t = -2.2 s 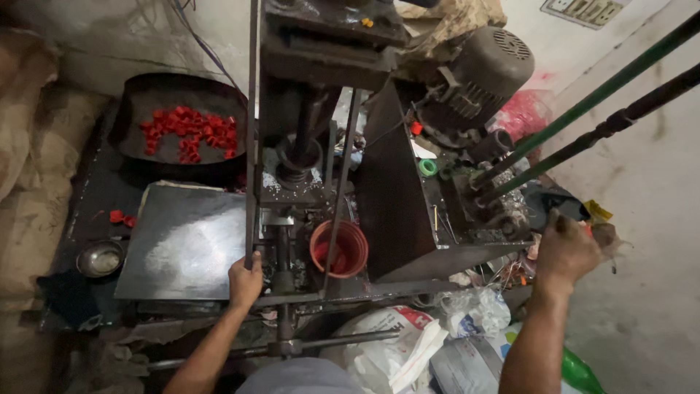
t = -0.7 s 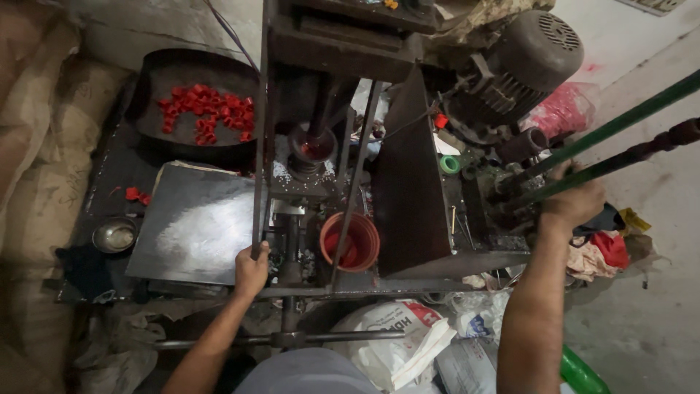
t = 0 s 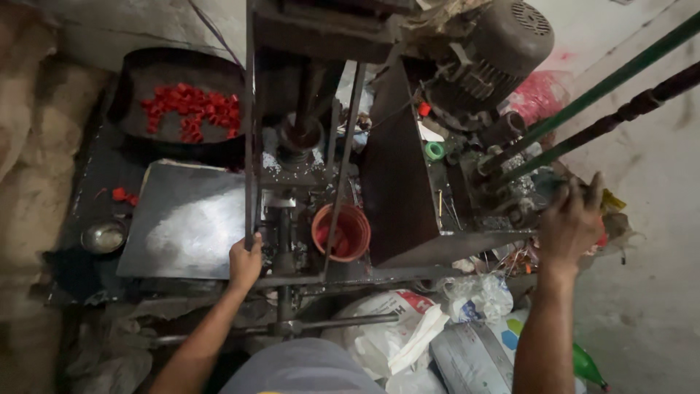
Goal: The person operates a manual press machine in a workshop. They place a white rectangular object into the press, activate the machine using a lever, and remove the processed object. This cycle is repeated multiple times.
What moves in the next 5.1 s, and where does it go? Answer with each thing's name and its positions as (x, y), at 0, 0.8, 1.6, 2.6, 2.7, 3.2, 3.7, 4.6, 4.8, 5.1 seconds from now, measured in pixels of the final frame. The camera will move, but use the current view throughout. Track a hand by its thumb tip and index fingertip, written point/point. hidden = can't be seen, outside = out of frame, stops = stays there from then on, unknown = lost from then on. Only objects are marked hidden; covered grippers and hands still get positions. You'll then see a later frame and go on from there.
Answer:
steel T-bar clamp handle: (285, 328) (285, 328) (285, 328) (285, 328) (285, 328) (289, 330) (268, 324) (268, 318) stops
left hand: (259, 234)/(259, 248) (260, 237)/(261, 244) (261, 237)/(261, 247) (255, 253)/(242, 247) (240, 273)/(229, 263) (225, 339)/(213, 331) (231, 335)/(223, 319) (176, 265)/(182, 264) (178, 264)/(183, 263) (199, 261)/(202, 257)
right hand: (567, 193)/(572, 182) (535, 209)/(583, 186) (541, 193)/(582, 170) (500, 241)/(519, 231) (455, 274)/(462, 264) (415, 296)/(410, 318) (372, 293)/(378, 290) (277, 250)/(286, 258) stops

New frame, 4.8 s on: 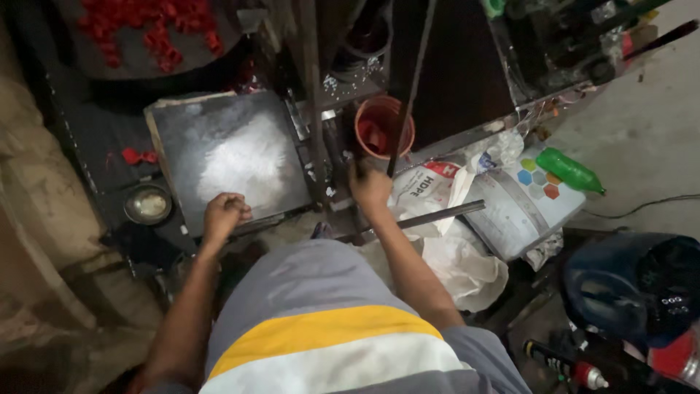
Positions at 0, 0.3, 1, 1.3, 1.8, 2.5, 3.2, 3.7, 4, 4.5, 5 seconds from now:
left hand: (238, 201)/(242, 198) (257, 192)/(258, 188) (311, 127)/(300, 117) (310, 127)/(299, 118) (282, 163)/(279, 151) (155, 258)/(138, 273) (248, 218)/(247, 196) (241, 193)/(227, 189) (244, 205)/(243, 205) (257, 213)/(242, 218) (253, 219)/(257, 221)
right hand: (351, 165)/(359, 171) (350, 166)/(355, 170) (355, 162)/(361, 164) (352, 164)/(359, 167) (352, 160)/(357, 160) (350, 165)/(353, 158) (349, 170)/(352, 164) (295, 219)/(292, 211) (247, 226)/(245, 204) (260, 216)/(260, 212) (276, 253)/(276, 243)

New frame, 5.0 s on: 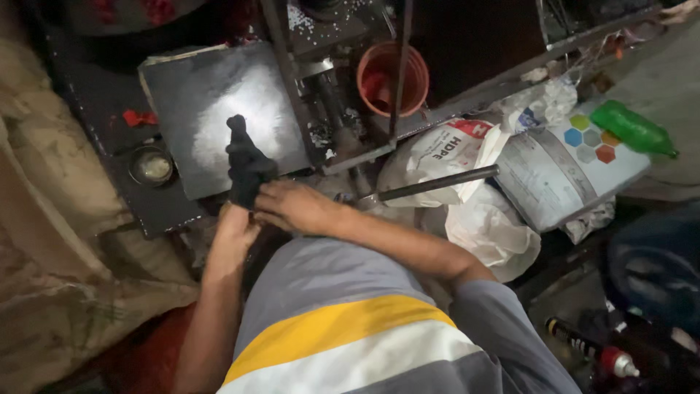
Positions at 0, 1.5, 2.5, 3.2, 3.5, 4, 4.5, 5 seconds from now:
left hand: (247, 181)/(254, 184) (182, 120)/(199, 74) (81, 140)/(101, 148) (259, 193)/(294, 219) (290, 197)/(322, 210) (251, 167)/(269, 160) (303, 89)/(297, 73) (307, 87)/(294, 67)
right hand: (260, 217)/(260, 207) (210, 210)/(201, 199) (198, 230)/(180, 220) (235, 248)/(240, 242) (241, 241)/(230, 232) (272, 204)/(270, 190) (361, 122)/(366, 126) (360, 124)/(369, 133)

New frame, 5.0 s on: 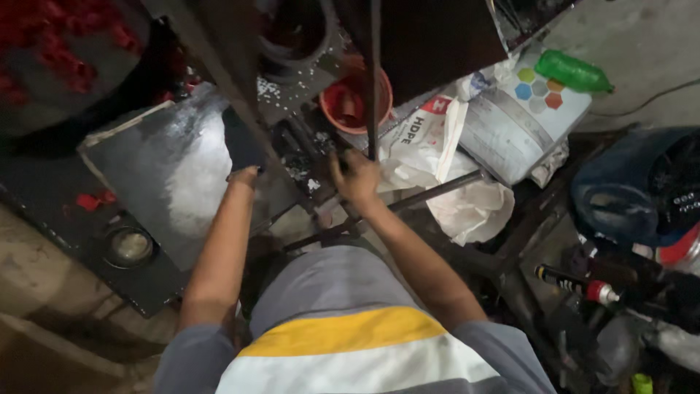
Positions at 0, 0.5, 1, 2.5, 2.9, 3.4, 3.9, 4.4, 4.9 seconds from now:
steel mold half with pins: hidden hidden (229, 103) (174, 208) (168, 200) (176, 194) (179, 203) (179, 207) (179, 211)
plain steel mold half: hidden hidden (240, 116) (207, 209) (207, 201) (206, 204) (233, 191) (236, 179) (236, 179)
left hand: (267, 123)/(247, 106) (261, 130)/(243, 114) (244, 119)/(227, 101) (222, 217)/(194, 212) (182, 173)/(164, 182) (168, 165)/(158, 173) (171, 171)/(159, 179) stops
right hand: (333, 157)/(343, 163) (331, 155)/(342, 162) (333, 161)/(342, 161) (242, 224)/(240, 196) (202, 223)/(212, 174) (202, 224)/(213, 177) (234, 215)/(221, 167) (196, 205)/(204, 200) (198, 195)/(203, 204)

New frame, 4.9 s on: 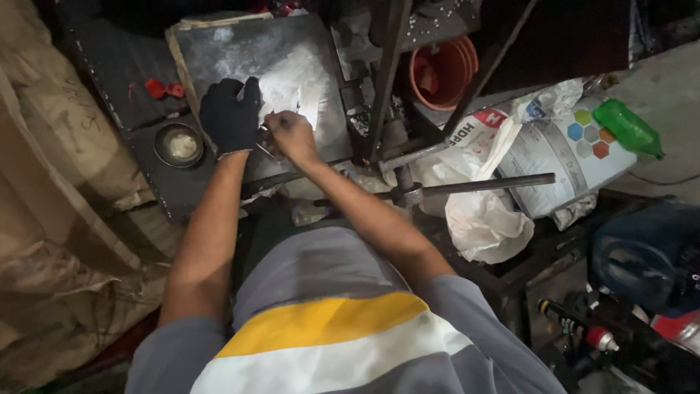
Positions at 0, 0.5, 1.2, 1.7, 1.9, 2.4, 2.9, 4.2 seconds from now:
steel mold half with pins: (256, 123) (267, 120) (255, 113) (258, 117) (264, 110) (255, 104) (300, 53) (330, 22)
plain steel mold half: (308, 113) (308, 113) (307, 110) (303, 142) (282, 122) (275, 124) (316, 74) (339, 48)
red molded plastic part: (273, 124) (405, 116) hidden hidden hidden hidden hidden hidden
left hand: (254, 82)/(241, 91) (254, 82)/(242, 91) (261, 99)/(241, 89) (254, 95)/(240, 86) (260, 92)/(253, 81) (297, 150)/(224, 101) (324, 102)/(277, 50) (350, 64)/(327, 38)
right hand: (269, 117)/(268, 129) (407, 120)/(398, 121) (302, 131)/(313, 84) (295, 167)/(309, 120) (272, 148)/(295, 99) (375, 147)/(379, 139) (409, 116)/(414, 112) (404, 126)/(414, 125)

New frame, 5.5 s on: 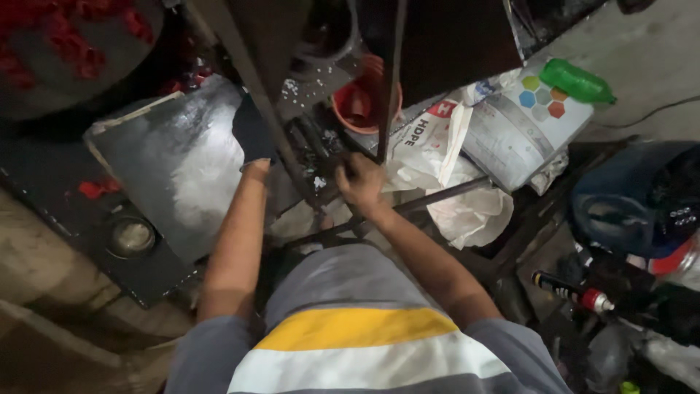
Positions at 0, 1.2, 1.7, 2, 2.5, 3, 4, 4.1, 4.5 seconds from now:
steel T-bar clamp handle: (359, 222) (366, 216) (362, 222) (365, 214) (370, 219) (373, 214) stops
left hand: (265, 104)/(261, 94) (306, 235)/(308, 232) (307, 256)/(309, 251) (282, 288)/(287, 277) (288, 220)/(283, 201) (304, 160)/(312, 157) (307, 150)/(311, 152) (308, 149)/(313, 153) (312, 150)/(316, 150)
right hand: (340, 167)/(344, 161) (376, 196)/(363, 199) (482, 141)/(474, 165) (447, 128)/(468, 141) (439, 134)/(443, 138) outside outside outside outside

